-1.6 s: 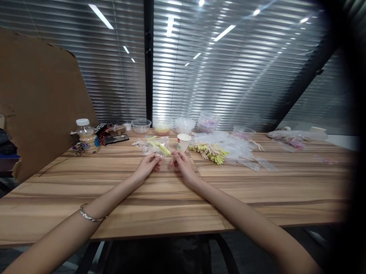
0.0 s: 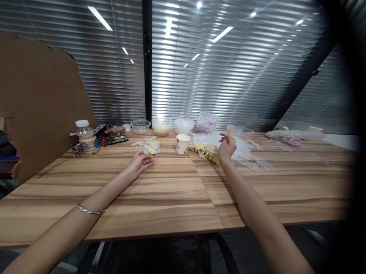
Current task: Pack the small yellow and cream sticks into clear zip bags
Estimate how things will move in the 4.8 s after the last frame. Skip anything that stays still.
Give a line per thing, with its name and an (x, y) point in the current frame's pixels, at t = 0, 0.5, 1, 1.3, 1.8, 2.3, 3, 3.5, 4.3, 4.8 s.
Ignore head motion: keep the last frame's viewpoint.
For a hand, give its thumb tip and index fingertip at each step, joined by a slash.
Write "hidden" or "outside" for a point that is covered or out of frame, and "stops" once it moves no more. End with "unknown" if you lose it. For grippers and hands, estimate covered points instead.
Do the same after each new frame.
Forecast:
bunch of cream sticks: (229, 132) (238, 134) (248, 135) (200, 132) (174, 144) (170, 152) (169, 155) (173, 150) (176, 156) (172, 162)
clear zip bag: hidden hidden (238, 142) (193, 151) (170, 165) (162, 159) (162, 161) (160, 161) (165, 162) (165, 165)
left hand: (151, 156)/(146, 151) (151, 155)/(146, 152) (151, 156)/(145, 150) (155, 158)/(147, 150) (167, 170)/(162, 148) (160, 159)/(151, 143) (166, 167)/(165, 152) (166, 165)/(162, 149) (163, 167)/(165, 153) (163, 168)/(168, 155)

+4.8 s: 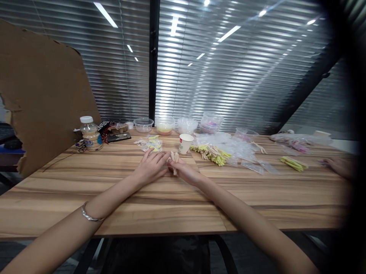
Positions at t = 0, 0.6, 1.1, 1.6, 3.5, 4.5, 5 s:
right hand: (169, 159)/(164, 155) (169, 159)/(163, 156) (169, 159)/(164, 153) (169, 161)/(165, 147) (176, 152)/(171, 156) (176, 152)/(176, 164) (172, 156)/(171, 163)

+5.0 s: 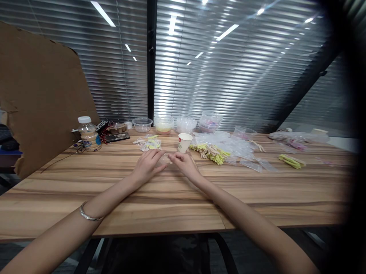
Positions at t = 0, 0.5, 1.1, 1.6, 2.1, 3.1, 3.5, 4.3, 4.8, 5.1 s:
clear zip bag: (164, 161) (164, 161) (163, 162) (163, 162) (162, 162) (161, 163) (161, 165) (163, 168) stops
left hand: (166, 165)/(167, 152) (166, 166)/(168, 153) (166, 165)/(167, 153) (167, 168)/(169, 153) (168, 168)/(167, 148) (167, 166)/(165, 148) (168, 170)/(168, 150) stops
right hand: (170, 155)/(170, 162) (170, 159)/(169, 159) (170, 163)/(167, 163) (170, 160)/(168, 159) (170, 158)/(171, 154) (170, 160)/(167, 158) (168, 165)/(165, 164) (170, 165)/(170, 168) (168, 168)/(169, 169) (168, 167)/(165, 167)

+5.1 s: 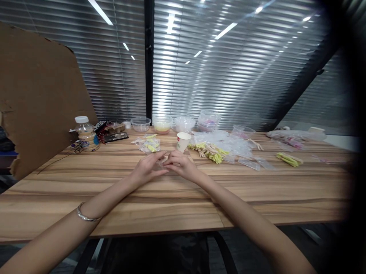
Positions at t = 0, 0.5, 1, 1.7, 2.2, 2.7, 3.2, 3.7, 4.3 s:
bunch of cream sticks: (164, 161) (158, 176) (164, 175) (168, 173) (169, 173) (172, 172) (170, 175) (168, 178) (167, 177)
clear zip bag: (160, 167) (158, 172) (164, 173) (168, 170) (169, 172) (171, 171) (170, 174) (167, 176) (167, 176)
left hand: (166, 171)/(167, 152) (168, 164)/(162, 161) (166, 161)/(165, 164) (167, 164)/(168, 160) (170, 168)/(170, 167) (168, 170)/(174, 168) (169, 173)/(174, 172) (171, 185)/(174, 178) (171, 182)/(171, 181)
right hand: (166, 167)/(163, 166) (168, 164)/(162, 163) (169, 160)/(167, 162) (170, 159)/(166, 158) (169, 159)/(166, 159) (169, 158)/(166, 160) (167, 160)/(164, 162) (166, 163)/(162, 165) (165, 163)/(162, 164)

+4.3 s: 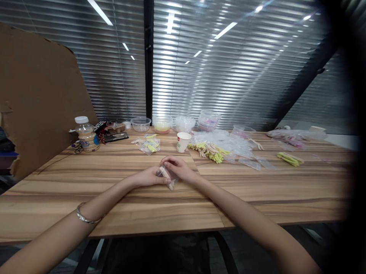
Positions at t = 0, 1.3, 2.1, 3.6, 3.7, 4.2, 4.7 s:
bunch of cream sticks: (167, 177) (166, 171) (164, 175) (159, 175) (159, 174) (161, 172) (162, 172)
clear zip bag: (167, 177) (166, 169) (165, 173) (160, 173) (160, 172) (161, 169) (163, 170)
left hand: (171, 182)/(171, 181) (166, 165)/(167, 159) (164, 167)/(165, 165) (165, 168)/(167, 167) (165, 167)/(167, 165) (165, 164)/(164, 160) (165, 161)/(163, 163)
right hand: (165, 163)/(162, 165) (170, 157)/(169, 159) (168, 160)/(166, 162) (168, 157)/(166, 159) (169, 157)/(166, 157) stops

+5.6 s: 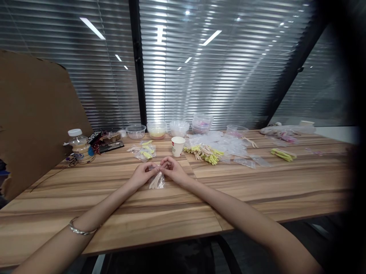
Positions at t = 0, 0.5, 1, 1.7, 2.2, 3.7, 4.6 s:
bunch of cream sticks: (156, 180) (156, 179) (158, 176) (160, 180) (160, 181) (155, 181) (144, 151)
clear zip bag: (157, 178) (157, 176) (159, 173) (161, 176) (160, 177) (156, 178) (144, 151)
left hand: (161, 168)/(159, 171) (159, 167)/(158, 170) (156, 164)/(155, 169) (158, 166)/(156, 172) (159, 167)/(157, 171) (160, 167)/(158, 170) (145, 157)/(142, 151)
right hand: (159, 168)/(162, 165) (160, 166)/(162, 169) (163, 164)/(164, 167) (162, 167)/(163, 169) (161, 168)/(161, 170) (161, 166)/(161, 168) (185, 148)/(181, 144)

